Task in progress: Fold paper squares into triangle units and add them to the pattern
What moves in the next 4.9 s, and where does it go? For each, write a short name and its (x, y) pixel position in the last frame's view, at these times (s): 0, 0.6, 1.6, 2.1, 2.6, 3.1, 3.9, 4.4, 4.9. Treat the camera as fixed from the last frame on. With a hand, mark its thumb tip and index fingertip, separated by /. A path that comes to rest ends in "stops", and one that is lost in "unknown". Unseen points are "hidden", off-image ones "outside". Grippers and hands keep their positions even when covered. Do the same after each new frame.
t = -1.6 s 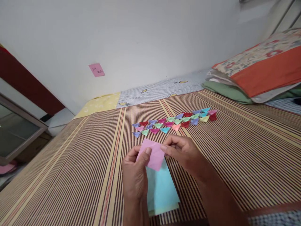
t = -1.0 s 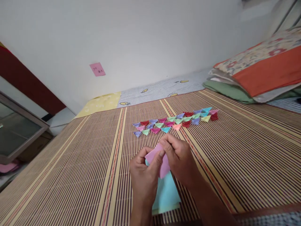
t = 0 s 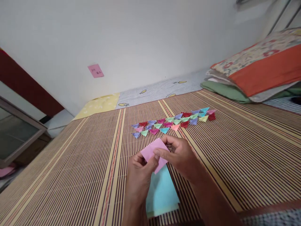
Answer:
pink folded paper: (155, 154) (151, 152) (157, 161) (153, 154) (149, 155) (150, 158) stops
left hand: (161, 154)/(159, 157) (157, 150)/(156, 147) (157, 154)/(153, 163) (150, 148)/(148, 142) (147, 151)/(147, 149) (145, 148)/(149, 150) (143, 150)/(149, 155) (152, 154)/(146, 162) (151, 152)/(146, 160)
right hand: (155, 148)/(158, 150) (160, 145)/(164, 152) (156, 146)/(163, 156) (155, 146)/(163, 157) (157, 145)/(153, 142) (156, 159)/(151, 158) (155, 152)/(155, 159) (153, 152)/(157, 160) (153, 150)/(158, 160)

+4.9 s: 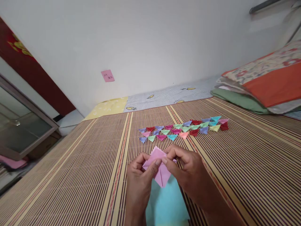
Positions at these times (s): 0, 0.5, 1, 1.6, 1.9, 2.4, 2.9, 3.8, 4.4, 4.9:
pink folded paper: (159, 167) (158, 166) (156, 168) (157, 169) (157, 169) (156, 169) (157, 173) (156, 168) stops
left hand: (162, 159)/(155, 166) (160, 158)/(156, 165) (159, 159)/(152, 167) (157, 157)/(151, 152) (158, 157)/(153, 157) (159, 158)/(153, 160) (158, 160)/(155, 167) (152, 154)/(152, 163) (154, 155)/(155, 163) (154, 156)/(153, 164)
right hand: (164, 157)/(169, 168) (163, 157)/(168, 169) (161, 157)/(168, 170) (163, 157)/(170, 171) (163, 157)/(170, 172) (163, 156)/(169, 170) (161, 160)/(170, 174) (165, 159)/(164, 160) (160, 161)/(167, 171) (161, 159)/(171, 175)

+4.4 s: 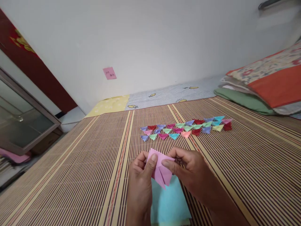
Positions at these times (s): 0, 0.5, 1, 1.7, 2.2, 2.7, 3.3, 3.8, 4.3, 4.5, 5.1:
pink folded paper: (160, 168) (160, 168) (161, 170) (162, 172) (163, 172) (163, 173) (164, 177) (166, 181) (165, 180) stops
left hand: (157, 153)/(158, 161) (157, 154)/(156, 162) (159, 157)/(158, 167) (163, 159)/(161, 170) (163, 158)/(162, 169) (166, 161)/(163, 170) (168, 166)/(164, 177) (170, 172)/(163, 178) (169, 170)/(163, 177) (170, 171)/(163, 177) (167, 169)/(162, 179)
right hand: (163, 159)/(169, 169) (164, 157)/(174, 173) (165, 158)/(171, 170) (166, 156)/(158, 154) (167, 157)/(161, 159) (169, 159)/(163, 164) (165, 163)/(162, 163) (169, 163)/(162, 167) (170, 163)/(164, 169) (168, 167)/(166, 172) (167, 163)/(170, 171)

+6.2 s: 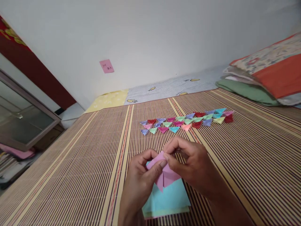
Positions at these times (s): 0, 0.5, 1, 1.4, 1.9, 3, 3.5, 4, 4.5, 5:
pink folded paper: (163, 171) (155, 161) (154, 162) (158, 161) (156, 164) (159, 161) (162, 159) (163, 158) (163, 158) (159, 157)
left hand: (168, 161)/(162, 168) (153, 151)/(152, 157) (152, 151)/(150, 157) (156, 152)/(155, 159) (153, 153)/(150, 160) (168, 160)/(158, 158) (162, 154)/(162, 161) (157, 150)/(159, 158) (161, 154)/(162, 157) (162, 155)/(157, 158)
right hand: (166, 154)/(168, 158) (160, 159)/(165, 165) (160, 155)/(166, 168) (158, 160)/(166, 167) (160, 158)/(168, 171) (166, 144)/(165, 150) (170, 142)/(169, 147) (170, 145)/(169, 149) (170, 141)/(169, 147) (158, 149)/(161, 152)

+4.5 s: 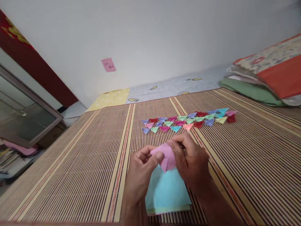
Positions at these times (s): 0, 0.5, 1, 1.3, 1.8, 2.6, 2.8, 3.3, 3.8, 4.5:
pink folded paper: (165, 156) (161, 156) (162, 161) (171, 166) (161, 142) (151, 154) (150, 151) (155, 150) (160, 148) (159, 152)
left hand: (163, 152)/(164, 155) (164, 153)/(159, 157) (161, 151)/(158, 156) (165, 157)/(159, 162) (156, 145)/(154, 145) (150, 145)/(151, 146) (150, 145)/(151, 145) (153, 144)/(158, 149) (161, 146)/(165, 147) (165, 147)/(168, 148)
right hand: (172, 140)/(171, 146) (160, 147)/(163, 150) (161, 155)/(170, 163) (179, 137)/(181, 146) (158, 146)/(156, 140) (155, 151)/(149, 152) (154, 153)/(149, 156) (158, 147)/(160, 155) (160, 146)/(163, 152) (163, 144)/(165, 151)

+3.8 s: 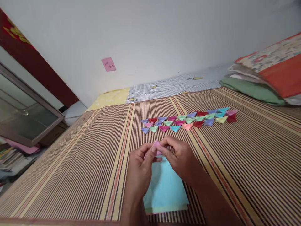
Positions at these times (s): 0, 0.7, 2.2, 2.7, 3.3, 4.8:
pink folded paper: (158, 148) (157, 152) (154, 148) (154, 148) (159, 154) (164, 148)
left hand: (159, 146)/(163, 147) (162, 147)/(166, 147) (153, 144)/(153, 149) (154, 145)/(154, 149) (161, 149)/(160, 157) (170, 149)/(169, 155)
right hand: (158, 145)/(161, 152) (161, 144)/(163, 151) (156, 151)/(161, 157) (157, 151)/(163, 158) (162, 144)/(161, 149) (173, 139)/(171, 142)

